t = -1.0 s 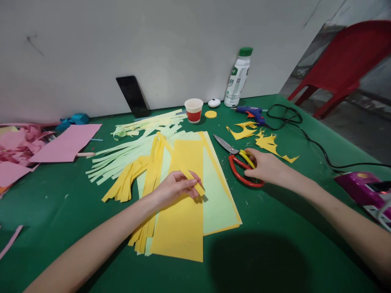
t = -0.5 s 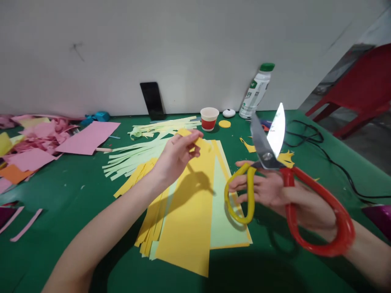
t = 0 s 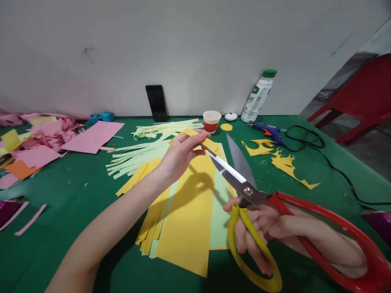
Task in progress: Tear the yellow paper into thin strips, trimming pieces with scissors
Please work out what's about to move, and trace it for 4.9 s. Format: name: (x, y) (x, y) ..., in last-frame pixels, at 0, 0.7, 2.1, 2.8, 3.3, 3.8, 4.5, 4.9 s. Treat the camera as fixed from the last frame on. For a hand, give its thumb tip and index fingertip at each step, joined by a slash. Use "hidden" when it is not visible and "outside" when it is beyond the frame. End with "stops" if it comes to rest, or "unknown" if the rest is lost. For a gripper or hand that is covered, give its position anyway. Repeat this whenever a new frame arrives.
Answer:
scissors with red and yellow handles: (266, 208) (268, 208) hidden (266, 211) (262, 176) (257, 175) (277, 180) (277, 180)
narrow yellow paper strip: (200, 139) (200, 139) (208, 147) (210, 149) (189, 135) (190, 138) (198, 159) (214, 161)
left hand: (208, 133)/(207, 137) (211, 136)/(210, 140) (227, 163)/(225, 157) (224, 161)/(221, 158) (209, 135)/(208, 135) (219, 142)/(218, 143) (233, 222)/(233, 214) (228, 169)/(224, 159)
right hand: (253, 228)/(220, 210) (263, 227)/(255, 251) unknown

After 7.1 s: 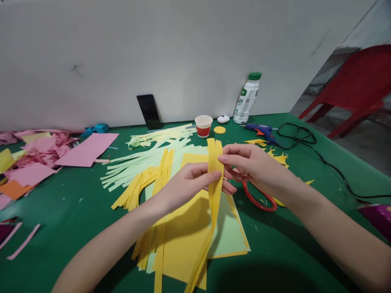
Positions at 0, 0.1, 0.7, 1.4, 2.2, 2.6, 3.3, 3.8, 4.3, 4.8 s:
narrow yellow paper strip: (214, 208) (216, 208) (232, 202) (208, 230) (213, 229) (215, 221) (217, 210) (212, 219) (216, 216) (213, 217)
left hand: (224, 170)/(233, 183) (226, 172)/(232, 185) (246, 266)/(221, 273) (195, 182)/(188, 195) (192, 177)/(188, 189) (193, 179)/(188, 190) (195, 182)/(190, 194) (198, 187)/(193, 199) (199, 196)/(196, 206) (199, 195)/(190, 206)
right hand: (215, 162)/(223, 167) (213, 162)/(224, 169) (218, 146)/(223, 151) (193, 176)/(201, 184) (197, 175)/(201, 184) (196, 178)/(201, 183) (198, 177)/(202, 185) (198, 179)/(204, 187) (196, 183)/(203, 191) (195, 188)/(202, 196)

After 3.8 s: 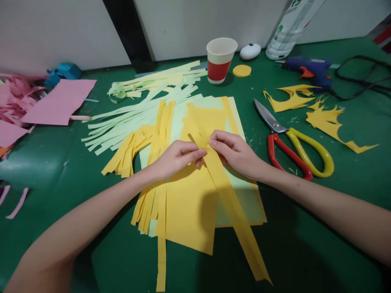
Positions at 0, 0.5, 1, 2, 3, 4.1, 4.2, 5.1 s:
narrow yellow paper strip: (227, 195) (234, 192) (230, 193) (231, 177) (224, 173) (216, 164) (216, 162) (208, 155)
left hand: (208, 152)/(200, 168) (209, 164)/(203, 176) (211, 164)/(195, 177) (209, 155)/(195, 172) (210, 153)/(197, 171) (209, 155)/(201, 171) (208, 153)/(199, 170) (207, 148)/(197, 165)
right hand: (208, 141)/(217, 152) (206, 148)/(216, 158) (204, 154)/(214, 165) (207, 140)/(215, 152) (207, 139)/(215, 150) (206, 143)/(223, 153) (207, 141)/(221, 152) (203, 143)/(215, 152)

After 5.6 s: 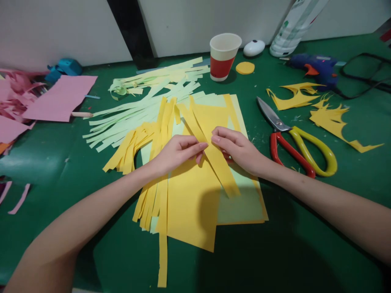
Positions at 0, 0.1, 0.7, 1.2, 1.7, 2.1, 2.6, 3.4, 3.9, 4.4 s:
narrow yellow paper strip: (209, 149) (209, 148) (209, 147) (206, 144) (202, 140) (201, 137) (199, 134) (197, 131) (196, 129) (196, 126)

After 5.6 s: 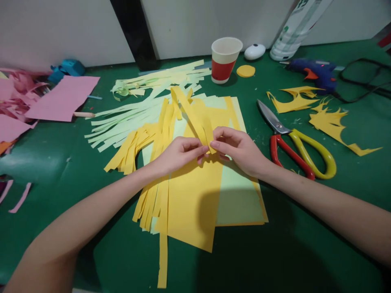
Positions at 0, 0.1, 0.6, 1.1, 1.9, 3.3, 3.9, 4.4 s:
narrow yellow paper strip: (195, 122) (196, 122) (194, 140) (161, 155) (159, 161) hidden hidden hidden
wide yellow paper sheet: (195, 180) (195, 180) (195, 180) (195, 180) (195, 180) (195, 180) (195, 180) (215, 182)
long thin yellow paper strip: (164, 218) (164, 218) (164, 218) (164, 218) (165, 216) (211, 146) (172, 164) hidden
bunch of long yellow paper strips: (158, 155) (158, 155) (158, 155) (158, 155) (158, 155) (158, 155) (158, 155) (150, 169)
left hand: (210, 148)/(202, 162) (209, 151)/(202, 165) (200, 128)/(197, 143) (172, 89)/(173, 95) (164, 173)/(177, 175) (170, 113)/(185, 118) (157, 113)/(183, 109) (171, 188)/(183, 186)
right hand: (208, 143)/(215, 147) (206, 144)/(214, 150) (195, 161)/(206, 168) (151, 230)/(169, 233) outside/(158, 287) unknown

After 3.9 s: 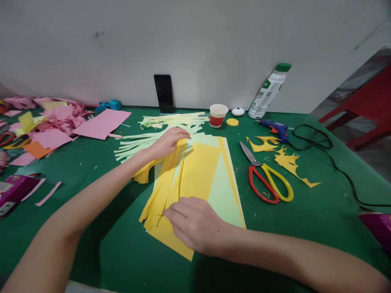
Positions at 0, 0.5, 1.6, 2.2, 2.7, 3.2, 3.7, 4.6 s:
wide yellow paper sheet: (192, 186) (208, 194) (198, 203) (205, 194) (205, 185) (202, 175) (203, 172) (200, 171)
left hand: (174, 142)/(190, 142) (178, 191)/(185, 193) (198, 150)/(213, 154) (241, 182)/(233, 167) (227, 150)/(222, 155) (223, 148)/(209, 162) (225, 146)/(210, 162) (224, 144)/(208, 161)
right hand: (170, 223)/(167, 219) (217, 174)/(214, 171) (217, 142)/(216, 142) (239, 116)/(229, 132) (223, 160)/(238, 163) (222, 159)/(234, 163) (224, 155)/(236, 161) (220, 156)/(235, 162)

